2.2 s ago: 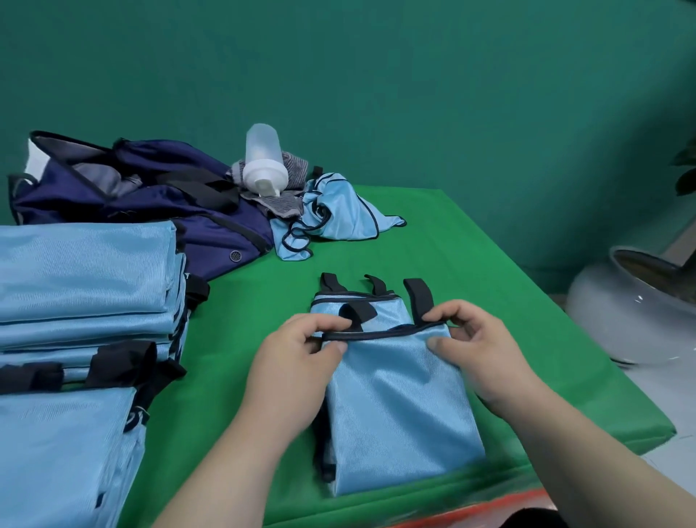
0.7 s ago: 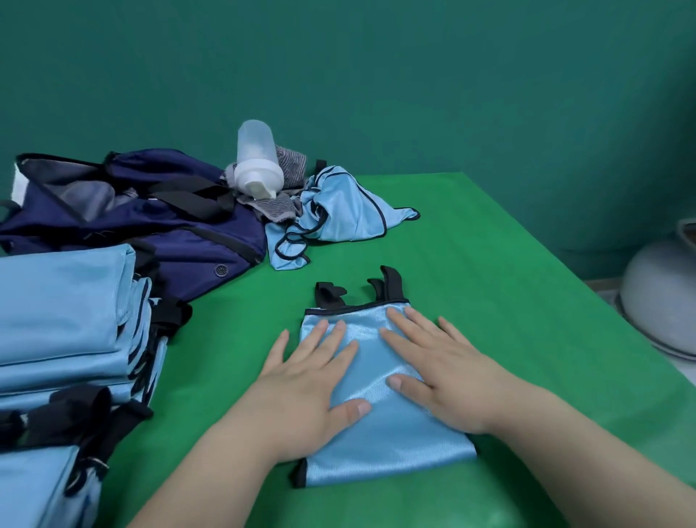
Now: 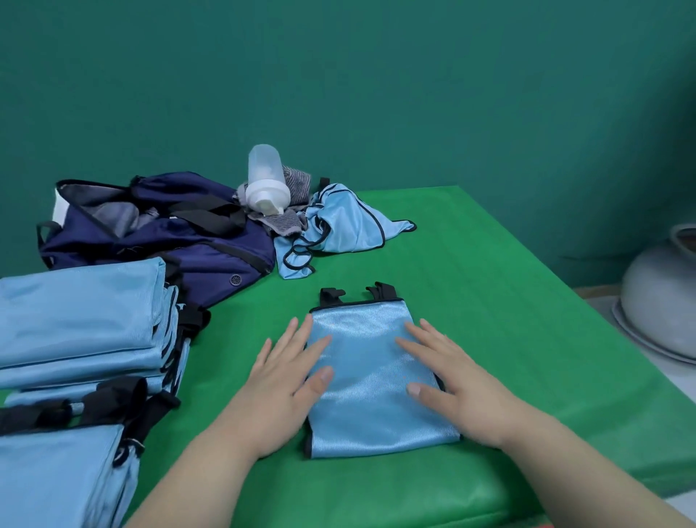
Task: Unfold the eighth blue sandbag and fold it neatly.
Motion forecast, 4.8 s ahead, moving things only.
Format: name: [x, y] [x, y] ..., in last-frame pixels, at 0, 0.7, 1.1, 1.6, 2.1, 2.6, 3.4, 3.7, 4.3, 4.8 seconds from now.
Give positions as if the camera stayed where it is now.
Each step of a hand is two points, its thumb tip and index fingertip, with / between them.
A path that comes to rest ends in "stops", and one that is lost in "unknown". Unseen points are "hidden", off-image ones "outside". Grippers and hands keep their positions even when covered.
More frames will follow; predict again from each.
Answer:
light blue sandbag with black straps: [372, 379] [374, 394] [373, 389] [405, 477] [376, 430] [389, 423] [369, 425] [371, 422] [373, 422] [368, 447]
left hand: [330, 371]/[333, 329] [357, 496]/[349, 427] [338, 457]/[347, 429] [333, 453]/[317, 424] [322, 394]/[314, 360] [365, 429]/[367, 404] [357, 432]/[350, 397] [329, 429]/[331, 366] [336, 418]/[346, 385] [314, 452]/[316, 396]
right hand: [407, 383]/[396, 332] [427, 453]/[414, 419] [435, 425]/[427, 421] [456, 416]/[466, 428] [412, 365]/[418, 349] [407, 360]/[415, 349] [388, 421]/[372, 368] [416, 397]/[391, 365] [422, 400]/[405, 372] [420, 413]/[411, 385]

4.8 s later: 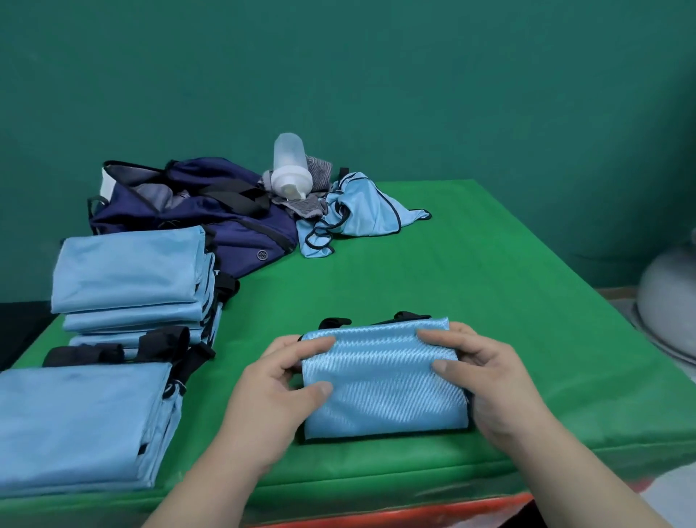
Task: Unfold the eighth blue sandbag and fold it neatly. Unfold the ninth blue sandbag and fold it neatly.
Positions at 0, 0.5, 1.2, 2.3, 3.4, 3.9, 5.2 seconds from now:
light blue sandbag with black straps: [383, 381] [161, 413] [80, 406] [107, 378] stops
light blue sandbag with black straps: [357, 211] [357, 211] [357, 211] [357, 211] [382, 252] [394, 268] [417, 137]
left hand: [334, 392]/[337, 344] [81, 421]/[65, 371] [2, 408]/[19, 364] [340, 278]/[334, 251] [373, 287]/[369, 262] [388, 249]/[386, 214] outside
right hand: [428, 369]/[421, 339] [221, 405]/[208, 350] [130, 406]/[101, 379] [373, 257]/[366, 238] [398, 319]/[403, 316] [411, 267]/[413, 226] outside/[485, 10]

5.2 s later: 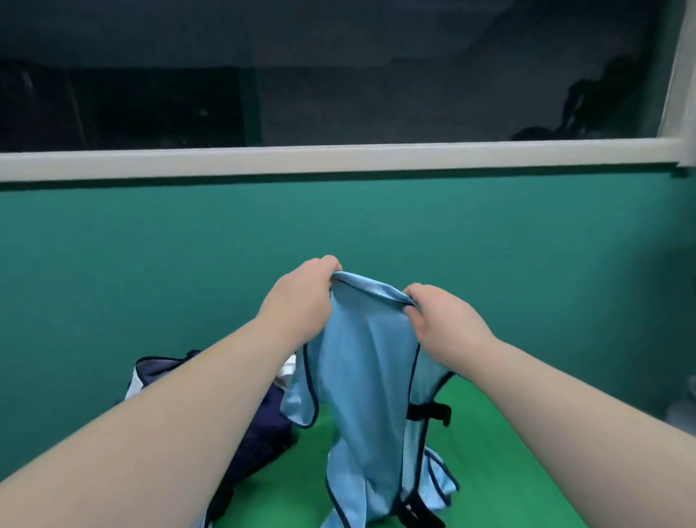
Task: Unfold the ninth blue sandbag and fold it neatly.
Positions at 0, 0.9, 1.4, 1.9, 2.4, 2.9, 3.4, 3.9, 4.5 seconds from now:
light blue sandbag with black straps: [370, 392] [324, 518] outside outside outside outside outside outside outside
left hand: [321, 281]/[333, 284] [254, 317]/[245, 315] [204, 324]/[184, 309] [260, 421]/[291, 419] [267, 455]/[288, 454] [262, 473]/[270, 480] [267, 482]/[270, 492] [267, 468]/[278, 479] [262, 428]/[236, 462]
right hand: [407, 303]/[406, 310] [476, 278]/[436, 296] [513, 338]/[478, 322] [437, 441]/[421, 404] [396, 477]/[381, 476] [394, 494]/[404, 495] [427, 495]/[439, 486] [430, 475]/[441, 472] [438, 421]/[449, 426]

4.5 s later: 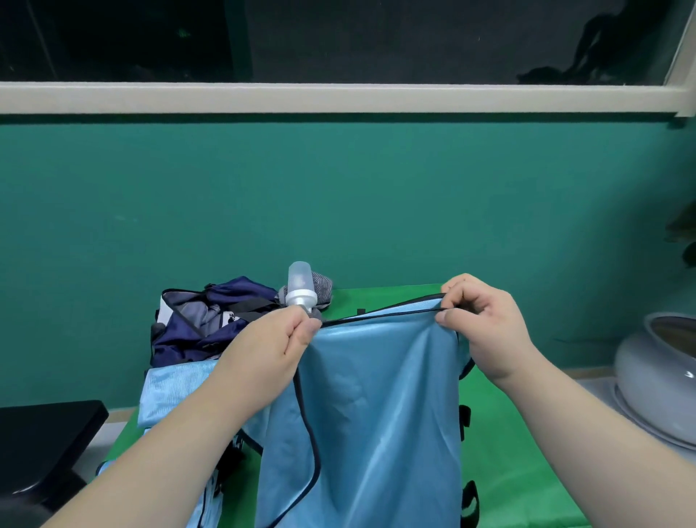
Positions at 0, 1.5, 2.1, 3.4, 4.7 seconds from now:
light blue sandbag with black straps: [370, 419] [378, 418] [382, 420] [371, 303] [333, 362]
left hand: [315, 320]/[294, 345] [293, 323]/[304, 326] [296, 343]/[300, 345] [252, 202]/[277, 199] [235, 221]/[230, 226]
right hand: [440, 319]/[448, 322] [469, 322]/[461, 315] [464, 317]/[461, 312] [495, 164]/[477, 167] [473, 271]/[464, 270]

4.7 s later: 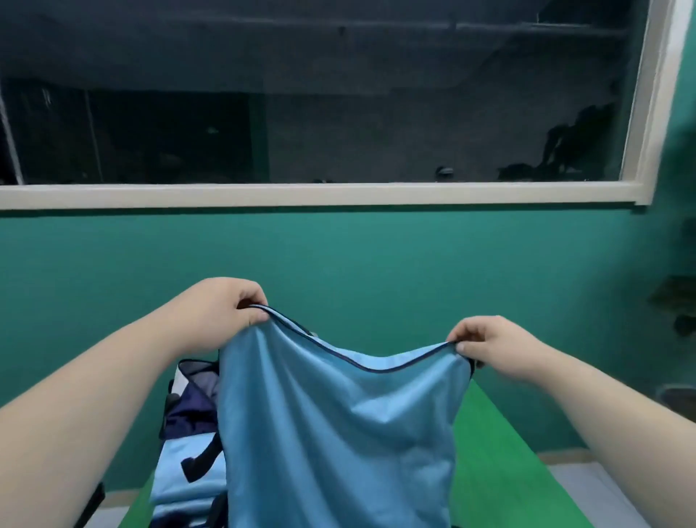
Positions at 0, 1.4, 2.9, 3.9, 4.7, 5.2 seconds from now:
light blue sandbag with black straps: [343, 435] outside [379, 338] [365, 255] outside outside
left hand: [267, 313]/[264, 317] outside [252, 223]/[247, 224] [261, 187]/[267, 186] outside outside
right hand: [461, 351]/[452, 351] outside [518, 217]/[520, 213] [472, 164]/[467, 159] [575, 502]/[561, 488] [526, 500]/[521, 491]

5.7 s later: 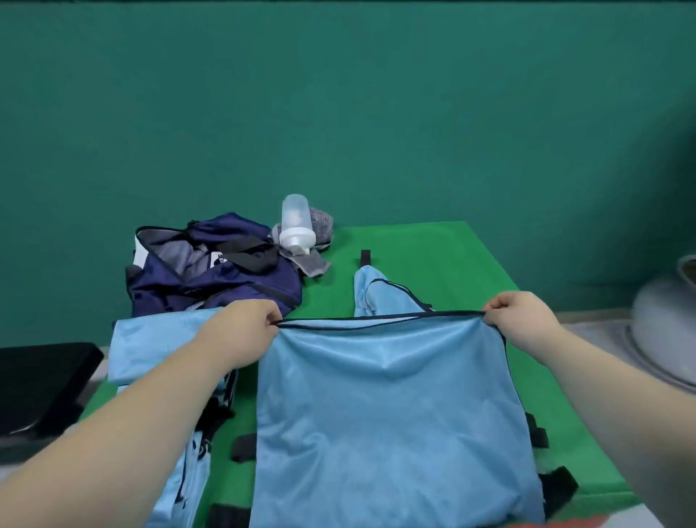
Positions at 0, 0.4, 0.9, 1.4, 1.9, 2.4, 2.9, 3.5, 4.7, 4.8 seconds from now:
light blue sandbag with black straps: [391, 425] [389, 425] [378, 430] [382, 429] [380, 422] [385, 471] [377, 467] [369, 450] [374, 453] [374, 454]
left hand: [273, 324]/[276, 325] [272, 339]/[281, 337] [312, 462]/[312, 454] outside/[279, 521] outside/[263, 522] [243, 526]/[246, 522] [257, 426]/[262, 422] [328, 479]/[325, 417] [433, 484]/[417, 424] [434, 484]/[418, 424]
right hand: [489, 319]/[484, 320] [465, 330]/[461, 325] [462, 439]/[455, 432] outside/[487, 491] [532, 492]/[510, 483] [575, 514]/[557, 518] [534, 415]/[497, 408] [421, 452]/[422, 402] [529, 477]/[528, 478] [533, 475]/[528, 477]

